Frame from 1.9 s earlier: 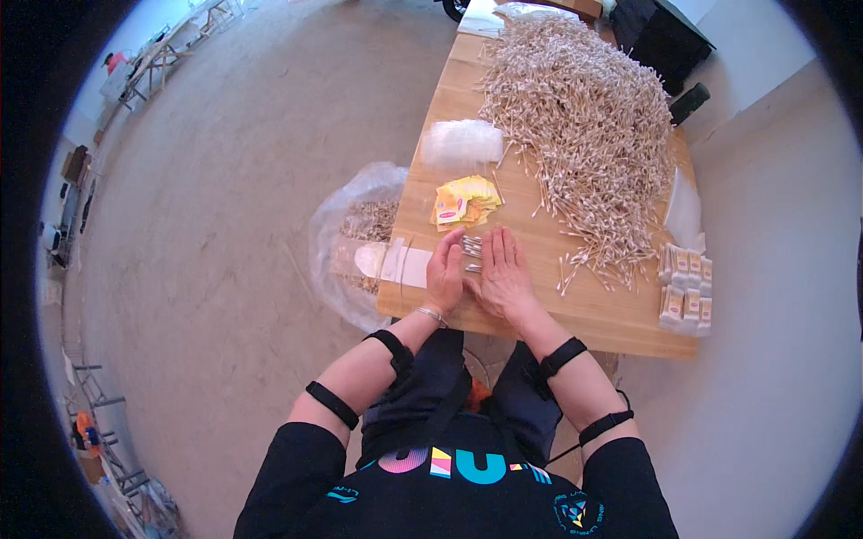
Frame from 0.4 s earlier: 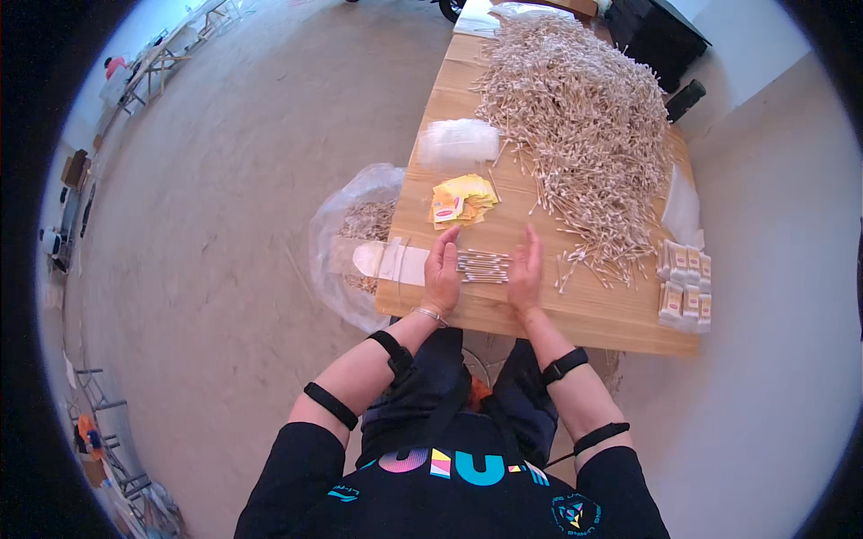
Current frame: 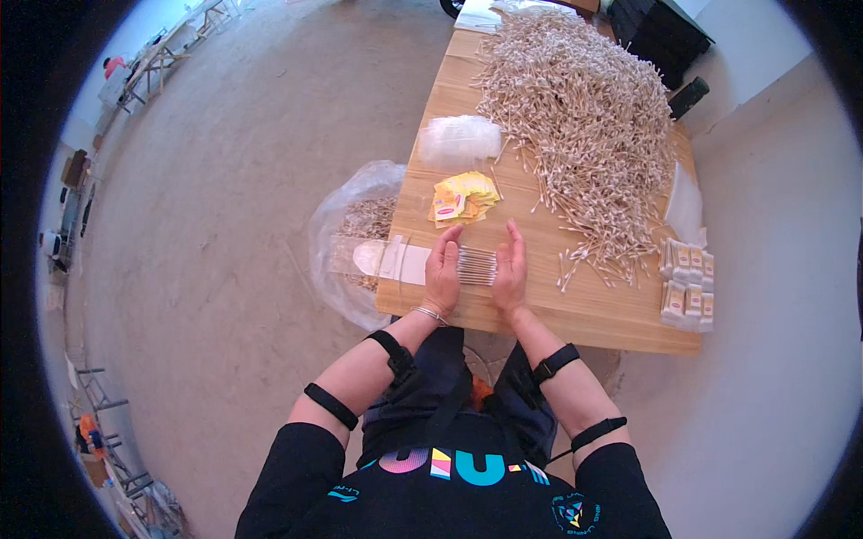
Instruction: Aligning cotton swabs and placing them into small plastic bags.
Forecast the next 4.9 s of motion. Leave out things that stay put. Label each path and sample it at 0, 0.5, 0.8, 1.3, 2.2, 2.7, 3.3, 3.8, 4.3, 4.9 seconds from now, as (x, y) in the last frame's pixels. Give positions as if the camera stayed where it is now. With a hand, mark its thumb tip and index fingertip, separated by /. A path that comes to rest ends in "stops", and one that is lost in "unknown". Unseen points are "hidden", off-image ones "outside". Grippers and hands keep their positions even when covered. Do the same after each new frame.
left hand: (452, 240)/(459, 226) (450, 239)/(457, 225) (448, 238)/(455, 225) (449, 237)/(459, 225) (452, 242)/(462, 229) (469, 322)/(469, 282) (478, 328)/(471, 278) (481, 322)/(468, 272) (482, 313)/(468, 265) (475, 300)/(468, 261)
right hand: (501, 247)/(511, 224) (490, 256)/(486, 250) (499, 254)/(498, 235) (491, 256)/(502, 229) (456, 306)/(486, 253) (456, 309)/(485, 254) (460, 304)/(485, 253) (459, 305)/(484, 252) (468, 302)/(483, 253) (467, 301)/(485, 252)

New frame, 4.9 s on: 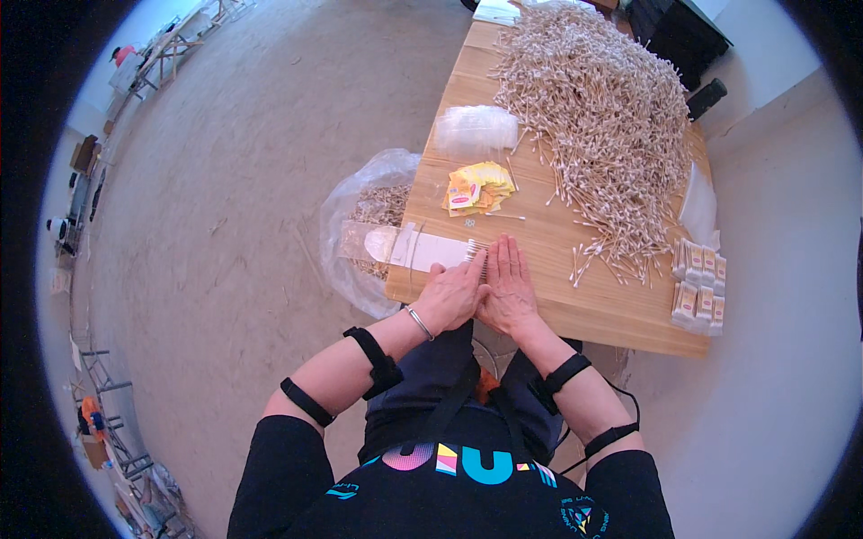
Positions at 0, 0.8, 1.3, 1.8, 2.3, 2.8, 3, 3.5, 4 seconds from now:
first bunch of cotton swabs: (479, 253) (482, 253) (474, 261) (438, 255) (434, 255) (437, 255) (432, 253) (414, 248) (411, 252)
left hand: (484, 291)/(479, 252) (475, 283)/(478, 245) (470, 253)/(467, 232) (421, 226)/(432, 215) (417, 227)/(428, 217) (422, 230)/(428, 217) (402, 252)/(407, 211) (388, 258)/(397, 225) (389, 264)/(395, 227)
right hand: (476, 292)/(497, 243) (475, 291)/(497, 243) (462, 294)/(492, 250) (426, 278)/(458, 238) (425, 282)/(450, 238) unknown

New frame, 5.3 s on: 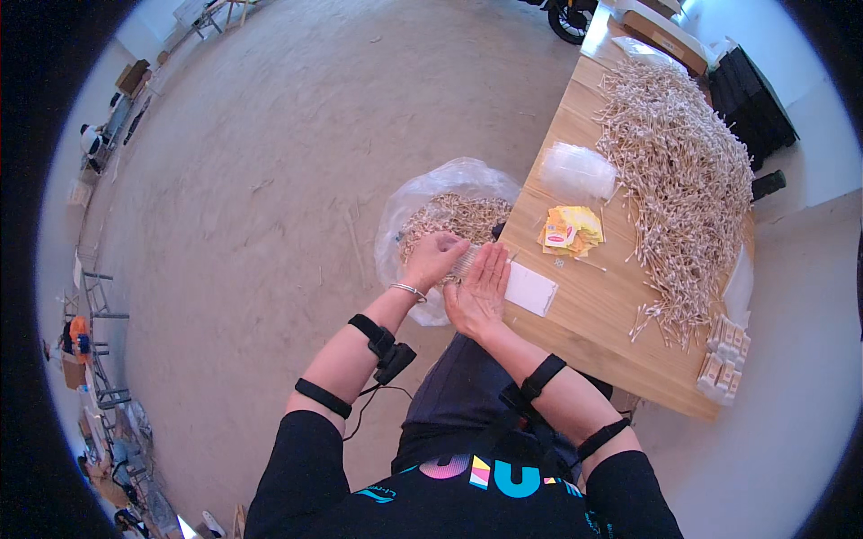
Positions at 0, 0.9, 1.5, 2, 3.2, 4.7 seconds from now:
yellow label card: (557, 236) (561, 239) (490, 271) (480, 264) stops
second bunch of cotton swabs: hidden hidden hidden hidden (649, 320) (587, 271)
left hand: (467, 243)/(461, 241) (471, 242)/(459, 250) (472, 242)/(457, 250) (471, 243)/(457, 251) (560, 306)/(561, 301) (567, 311)/(567, 306)
right hand: (447, 284)/(491, 244) (561, 235)/(569, 235) (498, 260)/(498, 258) (501, 272)/(506, 269) (648, 313)/(668, 307) (592, 276)/(599, 264)

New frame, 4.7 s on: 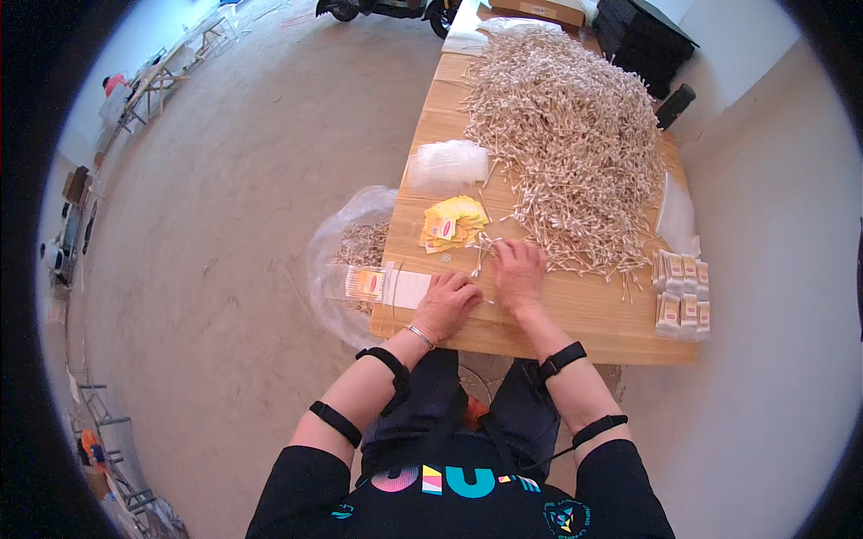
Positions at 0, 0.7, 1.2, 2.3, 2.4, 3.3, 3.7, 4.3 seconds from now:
second bunch of cotton swabs: (491, 256) (488, 273) (496, 287) (485, 294) (487, 293) (485, 297) (472, 287) (465, 290)
left hand: (477, 301)/(476, 297) (479, 302)/(477, 297) (476, 298)/(482, 281) (480, 302)/(478, 272) (480, 303)/(478, 274) (480, 304)/(483, 282) (459, 288)/(457, 253) (449, 274)/(453, 253)
right hand: (497, 260)/(500, 245) (488, 266)/(497, 254) (512, 291)/(511, 272) (510, 281)/(506, 271) (516, 282)/(513, 271) (520, 274)/(525, 270) (484, 276)/(486, 266) (454, 313)/(480, 267)

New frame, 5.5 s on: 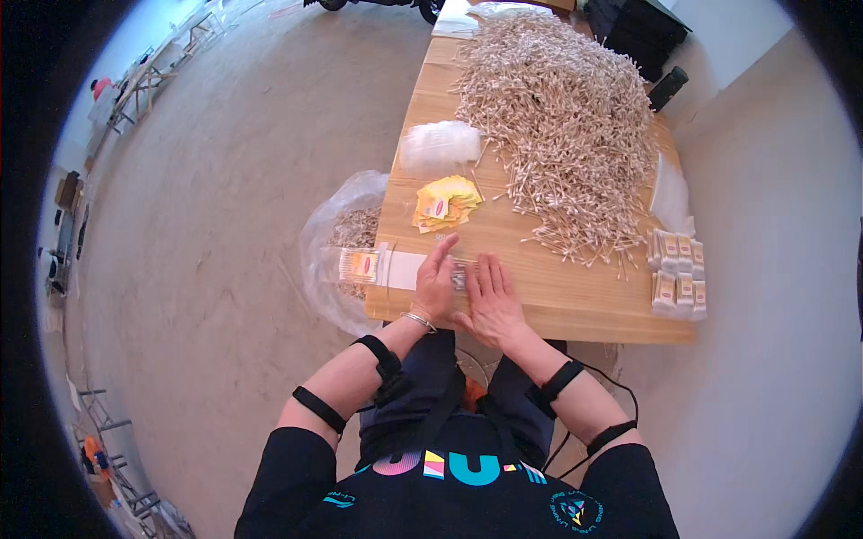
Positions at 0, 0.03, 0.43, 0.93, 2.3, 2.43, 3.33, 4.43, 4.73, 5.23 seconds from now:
left hand: (449, 258)/(453, 236) (447, 257)/(452, 236) (436, 244)/(443, 228) (443, 248)/(451, 232) (445, 251)/(450, 234) (444, 250)/(449, 233) (443, 246)/(450, 231) (438, 245)/(446, 231) (441, 246)/(448, 233) (459, 314)/(462, 281)
right hand: (454, 310)/(471, 261) (453, 309)/(470, 259) (474, 272)/(492, 238) (487, 258)/(499, 232) (507, 199)/(511, 203) (508, 214)/(511, 213) (476, 258)/(492, 232) (469, 270)/(488, 238) (453, 297)/(477, 253) (454, 302)/(477, 252)

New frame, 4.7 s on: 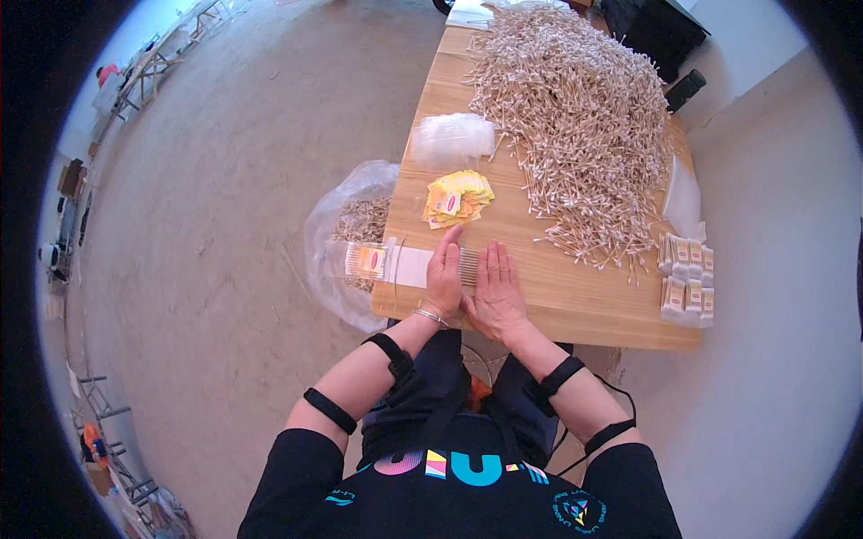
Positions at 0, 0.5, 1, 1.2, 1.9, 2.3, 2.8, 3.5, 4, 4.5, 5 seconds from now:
left hand: (451, 243)/(457, 228) (466, 312)/(470, 279) (472, 318)/(472, 277) (474, 316)/(468, 272) (476, 311)/(470, 268) (481, 301)/(471, 260) (480, 297)/(469, 259) (470, 291)/(471, 251) (464, 286)/(468, 256) (451, 253)/(451, 232) (438, 247)/(444, 229)

